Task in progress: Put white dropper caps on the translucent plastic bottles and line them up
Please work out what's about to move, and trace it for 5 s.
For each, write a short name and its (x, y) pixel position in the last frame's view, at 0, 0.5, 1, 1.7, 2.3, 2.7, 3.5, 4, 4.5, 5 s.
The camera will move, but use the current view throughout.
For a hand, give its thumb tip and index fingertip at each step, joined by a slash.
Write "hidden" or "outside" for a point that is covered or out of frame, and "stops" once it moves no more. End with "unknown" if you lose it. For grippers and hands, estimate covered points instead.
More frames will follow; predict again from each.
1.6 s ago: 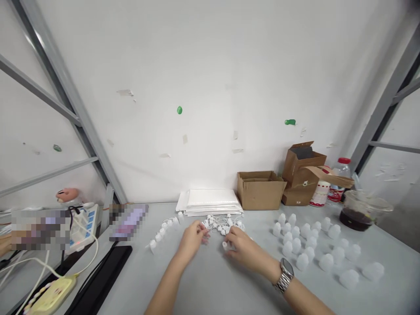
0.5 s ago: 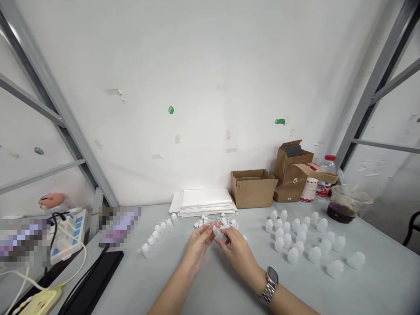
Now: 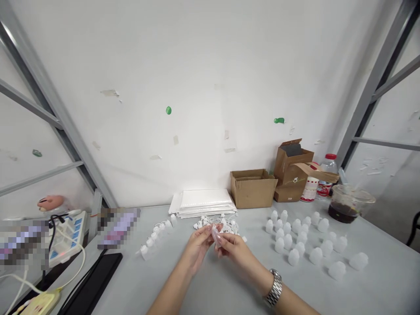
right hand: (217, 236)/(215, 248) (216, 237)/(218, 238) (216, 236)/(216, 247) (223, 229)/(217, 238) (217, 236)/(213, 251) (215, 235)/(216, 249) (216, 237)/(212, 244) (221, 234)/(218, 243) (220, 236)/(215, 245) (218, 234)/(214, 235)

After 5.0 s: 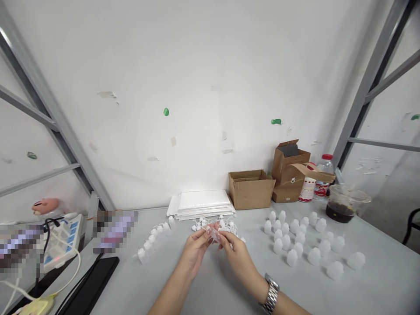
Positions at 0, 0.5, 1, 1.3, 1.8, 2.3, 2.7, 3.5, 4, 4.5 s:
right hand: (216, 236)/(212, 237) (213, 237)/(211, 245) (216, 238)/(212, 240) (217, 242)/(213, 237) (218, 238)/(215, 235) (217, 243)/(214, 241) (216, 244)/(213, 241) (216, 238)/(215, 243) stops

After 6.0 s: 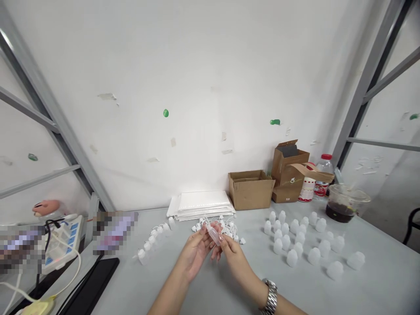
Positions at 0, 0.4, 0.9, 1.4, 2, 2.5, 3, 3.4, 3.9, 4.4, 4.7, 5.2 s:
translucent plastic bottle: (214, 235) (215, 238) (216, 238) (215, 237) (215, 238) (215, 239) (217, 234) (215, 235) (216, 234) (218, 233) (218, 235) (222, 226)
left hand: (207, 224)/(216, 223) (211, 229)/(216, 225) (212, 230)/(217, 225) (211, 230)/(215, 225) (211, 231)/(213, 222) (212, 232)/(213, 222) (208, 228)/(216, 218) (208, 230)/(216, 219) (209, 231)/(217, 220) (208, 228)/(217, 220) (212, 228)/(218, 223) (196, 228)/(193, 223)
right hand: (219, 234)/(214, 247) (217, 237)/(216, 248) (218, 237)/(216, 250) (219, 236)/(216, 251) (218, 236)/(215, 251) (217, 240)/(215, 250) (222, 233)/(218, 248) (219, 236)/(217, 249) (221, 233)/(218, 247) (223, 230)/(217, 247) (222, 232)/(219, 248) (228, 227)/(222, 241)

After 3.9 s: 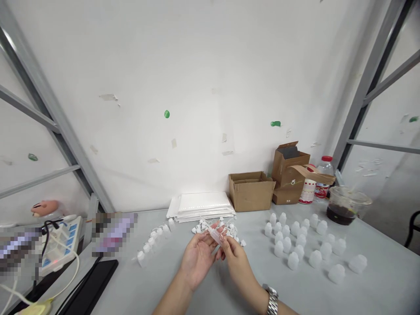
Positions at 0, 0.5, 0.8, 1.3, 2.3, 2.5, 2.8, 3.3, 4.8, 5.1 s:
translucent plastic bottle: (216, 236) (218, 235) (218, 237) (222, 228) (213, 232) (214, 235) stops
white dropper cap: hidden hidden hidden (194, 229) (199, 226) (204, 228) (206, 231) stops
left hand: (209, 233)/(217, 221) (208, 230)/(217, 221) (212, 230)/(218, 225) (196, 230)/(193, 225) (204, 227)/(201, 225) (205, 231)/(206, 226) (206, 235)/(209, 228) (209, 238)/(209, 231) (206, 227)/(209, 226) (208, 230)/(209, 229)
right hand: (221, 235)/(218, 250) (223, 232)/(218, 249) (222, 234)/(219, 251) (228, 229)/(223, 243) (219, 235)/(219, 247) (221, 233)/(216, 247) (217, 235)/(216, 249) (221, 230)/(218, 247) (214, 242)/(218, 247) (219, 234)/(217, 251)

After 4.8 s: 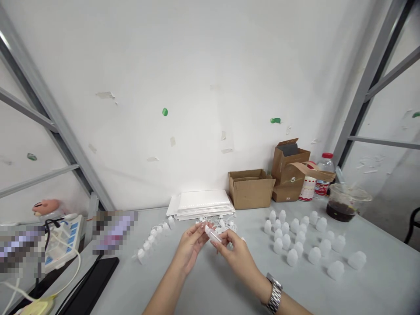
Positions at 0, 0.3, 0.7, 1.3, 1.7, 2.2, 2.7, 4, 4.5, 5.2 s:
right hand: (213, 239)/(218, 244) (218, 231)/(216, 249) (218, 233)/(218, 241) (213, 238)/(216, 246) (214, 238)/(214, 239) (216, 233)/(213, 240) (222, 229)/(216, 246) (220, 232)/(217, 249) stops

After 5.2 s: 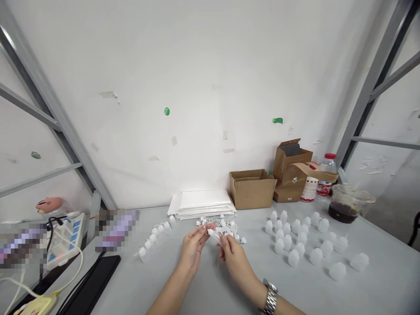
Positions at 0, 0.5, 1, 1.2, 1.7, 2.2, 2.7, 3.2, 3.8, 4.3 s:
translucent plastic bottle: (215, 235) (208, 240) (128, 284) (129, 274) (135, 265) stops
white dropper cap: (210, 232) (204, 235) (130, 278) (131, 270) (136, 260) stops
translucent plastic bottle: hidden hidden hidden hidden hidden hidden (292, 257) (293, 256) (230, 252) (218, 239)
left hand: (207, 226)/(210, 225) (212, 237)/(208, 223) (137, 277)/(120, 267) (139, 269)/(121, 258) (145, 261)/(128, 250) (123, 268)/(98, 260) (206, 268)/(205, 262) (200, 269)/(199, 261) (206, 239)/(208, 241) (206, 229)/(208, 227)
right hand: (220, 234)/(219, 249) (216, 237)/(211, 252) (218, 238)/(213, 231) (220, 234)/(216, 227) (220, 235)/(216, 228) (213, 250)/(208, 248) (297, 262)/(303, 259) (289, 257)/(290, 256) (232, 258)/(231, 252) (217, 246)/(224, 251)

